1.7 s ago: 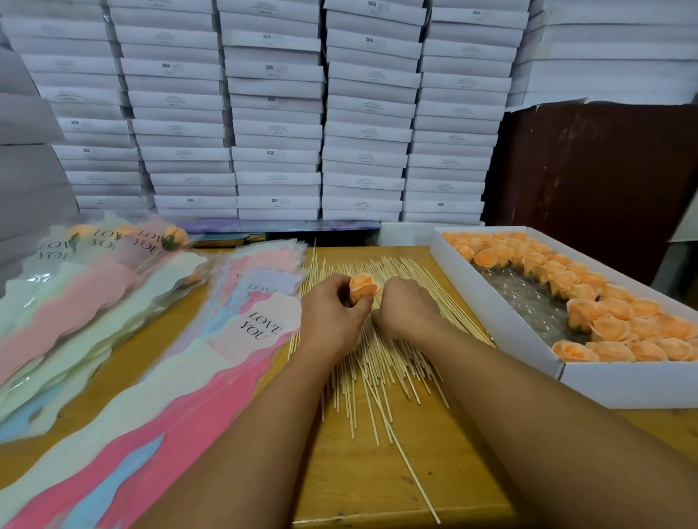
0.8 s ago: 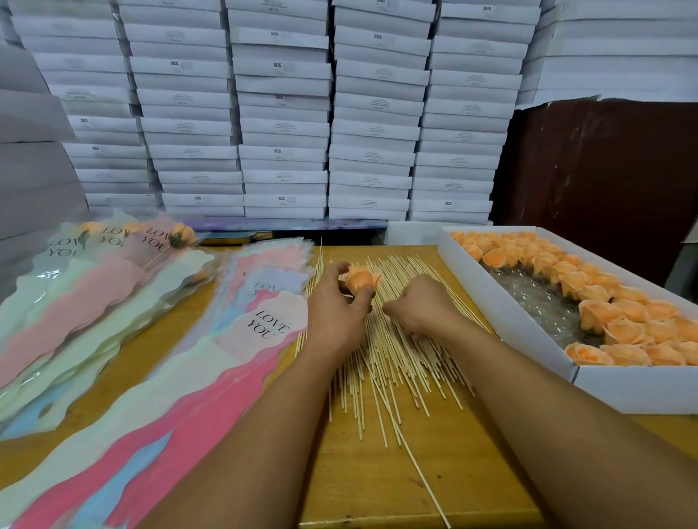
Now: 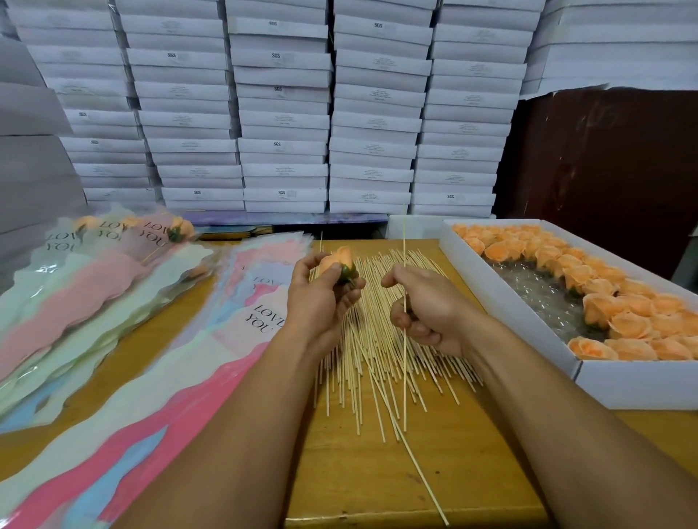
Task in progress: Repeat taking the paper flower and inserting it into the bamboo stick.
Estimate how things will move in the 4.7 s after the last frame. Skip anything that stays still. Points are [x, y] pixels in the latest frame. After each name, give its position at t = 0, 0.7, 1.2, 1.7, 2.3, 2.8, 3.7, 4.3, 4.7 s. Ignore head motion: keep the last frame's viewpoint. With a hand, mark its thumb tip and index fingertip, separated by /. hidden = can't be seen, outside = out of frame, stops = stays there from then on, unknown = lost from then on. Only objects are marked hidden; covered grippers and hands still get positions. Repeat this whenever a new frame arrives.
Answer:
orange paper rose: [338, 265] [327, 263] [317, 251] [315, 253] [315, 252] [316, 253] [317, 252] [317, 252] [325, 255]
thin bamboo stick: [405, 322] [407, 324] [410, 356] [405, 366] [408, 366] [411, 367] [410, 366] [410, 364] [404, 367]
left hand: [339, 267]/[332, 253] [326, 261]/[320, 253] [309, 251]/[316, 257] [307, 253]/[321, 256] [310, 253]/[322, 258] [310, 253]/[322, 258] [321, 252]/[321, 257] [341, 261]/[346, 270] [339, 269]/[347, 274]
right hand: [394, 270]/[380, 285] [376, 273]/[350, 275] [361, 281]/[343, 273] [353, 298]/[335, 277] [353, 299]/[334, 277] [352, 300]/[334, 277] [356, 299]/[334, 301] [354, 297]/[339, 307] [357, 300]/[339, 312]

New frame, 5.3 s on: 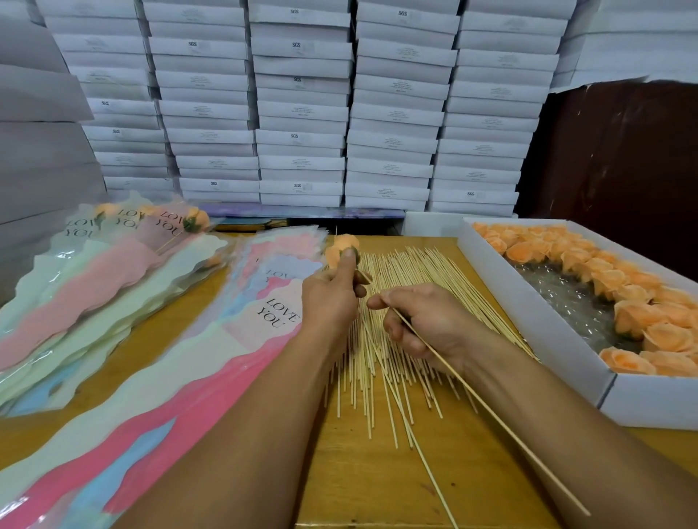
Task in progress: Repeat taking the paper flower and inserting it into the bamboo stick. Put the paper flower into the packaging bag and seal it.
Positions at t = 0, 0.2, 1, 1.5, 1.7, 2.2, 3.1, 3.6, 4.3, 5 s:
orange paper rose: [342, 251] [376, 237] [377, 239] [374, 240] [374, 241] [375, 241] [367, 240] [357, 242] [342, 248] [345, 248]
thin bamboo stick: [433, 350] [438, 336] [437, 342] [436, 343] [436, 343] [436, 341] [423, 346] [430, 349] [424, 353] [422, 354]
pale green LOVE YOU packaging bag: [171, 375] [171, 375] [225, 344] [192, 342] [187, 346] [211, 352] [366, 397] [350, 418] [364, 430] [350, 436]
left hand: [348, 252]/[367, 280] [367, 269]/[367, 287] [301, 297]/[300, 266] [293, 300]/[295, 288] [298, 299]/[299, 296] [289, 314]/[289, 241] [359, 300]/[359, 314] [344, 282]/[338, 292] [353, 307]/[335, 295] [342, 309]/[345, 256]
right hand: [383, 292]/[367, 306] [401, 280]/[385, 287] [403, 283]/[386, 290] [402, 284]/[385, 291] [402, 284]/[384, 293] [403, 284]/[384, 291] [388, 288]/[375, 299] [387, 294]/[375, 306] [379, 301]/[370, 315] [381, 302]/[372, 316]

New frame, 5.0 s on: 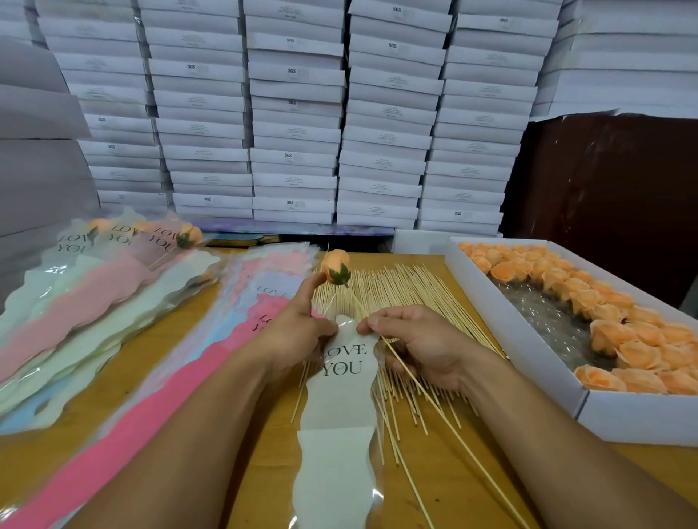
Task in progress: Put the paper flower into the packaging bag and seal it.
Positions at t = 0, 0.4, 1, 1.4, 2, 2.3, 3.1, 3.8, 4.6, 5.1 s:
orange paper rose: [335, 267] [334, 266] [333, 269] [332, 268] [343, 266] [362, 256] [381, 214] [367, 221] [359, 247] [351, 254]
thin bamboo stick: [408, 371] [410, 368] [413, 369] [412, 371] [430, 366] [429, 355] [385, 299] [366, 314] [358, 376] [365, 387]
pale green LOVE YOU packaging bag: [336, 453] [356, 447] [385, 456] [387, 460] [395, 465] [382, 486] [339, 485] [340, 492] [365, 485] [376, 481]
left hand: [331, 326]/[335, 274] [322, 324]/[344, 296] [338, 306]/[336, 319] [336, 305]/[339, 308] [333, 307]/[339, 308] [342, 315]/[344, 311] [354, 353]/[359, 341] [353, 341]/[357, 333] [354, 328]/[355, 319] [351, 322]/[353, 315]
right hand: [369, 320]/[360, 333] [370, 319]/[360, 332] [370, 320]/[360, 334] [367, 319]/[359, 335] [376, 309]/[368, 323] [383, 296]/[374, 306] [378, 238]/[370, 245] [361, 252]/[354, 261] [355, 298]/[346, 279] [346, 288]/[338, 288]

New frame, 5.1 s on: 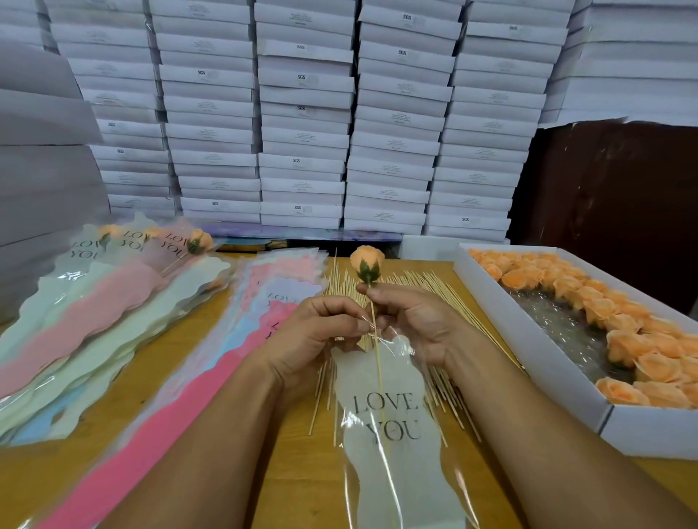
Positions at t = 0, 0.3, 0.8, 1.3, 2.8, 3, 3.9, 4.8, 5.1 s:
orange paper rose: [368, 263] [378, 265] [382, 284] [366, 293] [363, 346] [375, 327] [341, 265] [291, 234] [302, 242]
thin bamboo stick: [382, 398] [378, 411] [371, 427] [379, 441] [330, 463] [326, 417] hidden hidden hidden
pale green LOVE YOU packaging bag: [398, 496] [394, 499] [379, 505] [395, 509] [326, 489] [312, 455] [354, 380] [335, 334] [341, 325]
left hand: [369, 333]/[371, 325] [368, 330]/[370, 323] [370, 335]/[373, 331] [366, 325]/[368, 321] [363, 311]/[361, 292] [375, 311]/[382, 332] [352, 309]/[350, 313] [313, 268]/[311, 269] [303, 260]/[299, 294]
right hand: [363, 297]/[354, 297] [365, 292]/[352, 292] [382, 279]/[364, 285] [366, 287]/[361, 287] [354, 319]/[358, 329] [374, 298]/[372, 305] [407, 260]/[377, 316] [346, 383]/[354, 394] [346, 363]/[352, 368]

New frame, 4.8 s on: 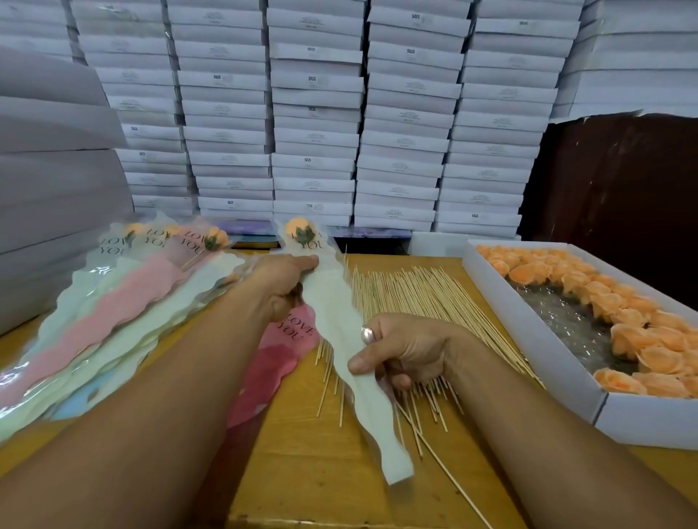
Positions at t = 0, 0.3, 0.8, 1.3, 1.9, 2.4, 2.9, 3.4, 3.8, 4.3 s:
orange paper rose: [300, 230] [310, 238] [369, 225] [374, 222] [285, 188] [184, 181] hidden hidden hidden hidden
pale green LOVE YOU packaging bag: [341, 325] [348, 317] [367, 296] [358, 294] [250, 270] [138, 263] hidden hidden hidden hidden
left hand: [321, 263]/[320, 264] [313, 255]/[309, 287] [360, 331]/[354, 343] [347, 327]/[339, 340] [236, 306]/[216, 318] [112, 304]/[102, 311] unknown
right hand: [351, 369]/[358, 379] [352, 352]/[357, 356] [354, 327]/[354, 328] [347, 311]/[345, 327] [357, 306]/[347, 327] [357, 307]/[349, 326] unknown

